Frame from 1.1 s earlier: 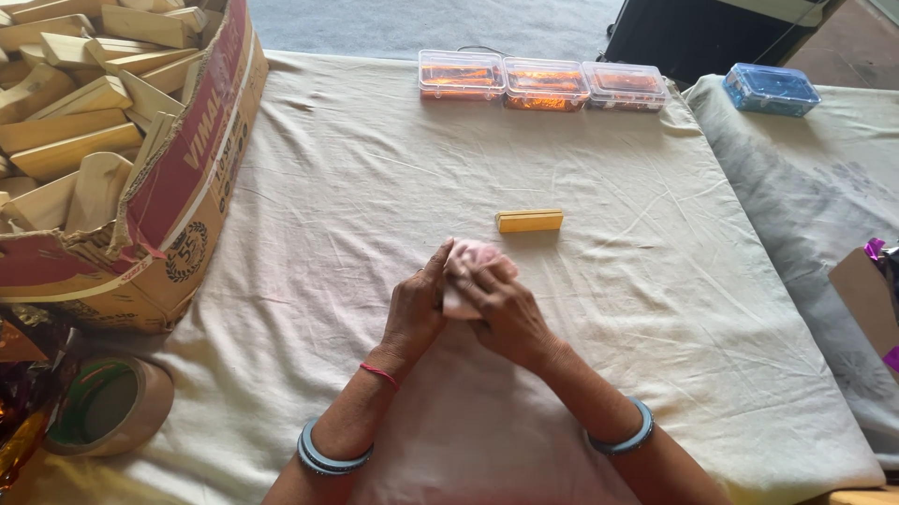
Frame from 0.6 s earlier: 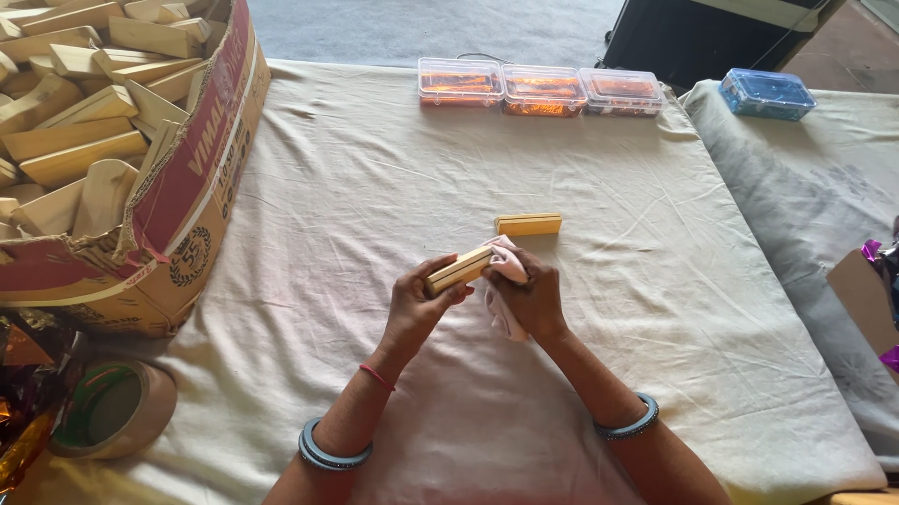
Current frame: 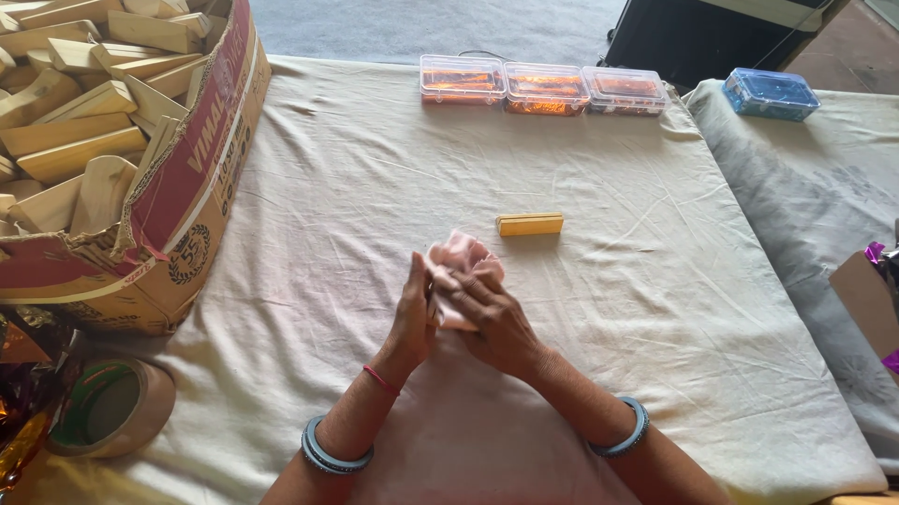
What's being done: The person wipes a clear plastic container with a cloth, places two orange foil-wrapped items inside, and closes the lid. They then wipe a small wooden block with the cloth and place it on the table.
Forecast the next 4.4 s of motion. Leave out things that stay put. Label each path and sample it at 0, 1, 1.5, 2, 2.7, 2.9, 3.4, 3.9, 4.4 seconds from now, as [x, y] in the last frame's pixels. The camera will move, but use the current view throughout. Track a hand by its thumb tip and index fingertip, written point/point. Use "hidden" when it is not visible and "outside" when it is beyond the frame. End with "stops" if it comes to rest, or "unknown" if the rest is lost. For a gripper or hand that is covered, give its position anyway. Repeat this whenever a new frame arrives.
small wooden block: hidden [431, 261] [438, 302] [452, 291] [457, 315] [458, 322] [421, 281] [431, 277] [529, 240]
pale pink cloth: [464, 272] [452, 282] [463, 262] [487, 269] [450, 268] [478, 276] [443, 313] [515, 341] [485, 335]
left hand: [421, 257]/[459, 251] [417, 250]/[460, 248] [427, 261]/[457, 255] [452, 267]/[473, 280] [400, 255]/[452, 253] [459, 275]/[480, 273] [405, 256]/[433, 283] [429, 263]/[422, 241] [520, 250]/[537, 226]
right hand: [453, 315]/[437, 277] [449, 333]/[427, 311] [455, 307]/[440, 279] [481, 279]/[474, 254] [438, 319]/[423, 284] [473, 286]/[466, 250] [432, 330]/[437, 292] [482, 330]/[495, 336] [478, 341]/[495, 332]

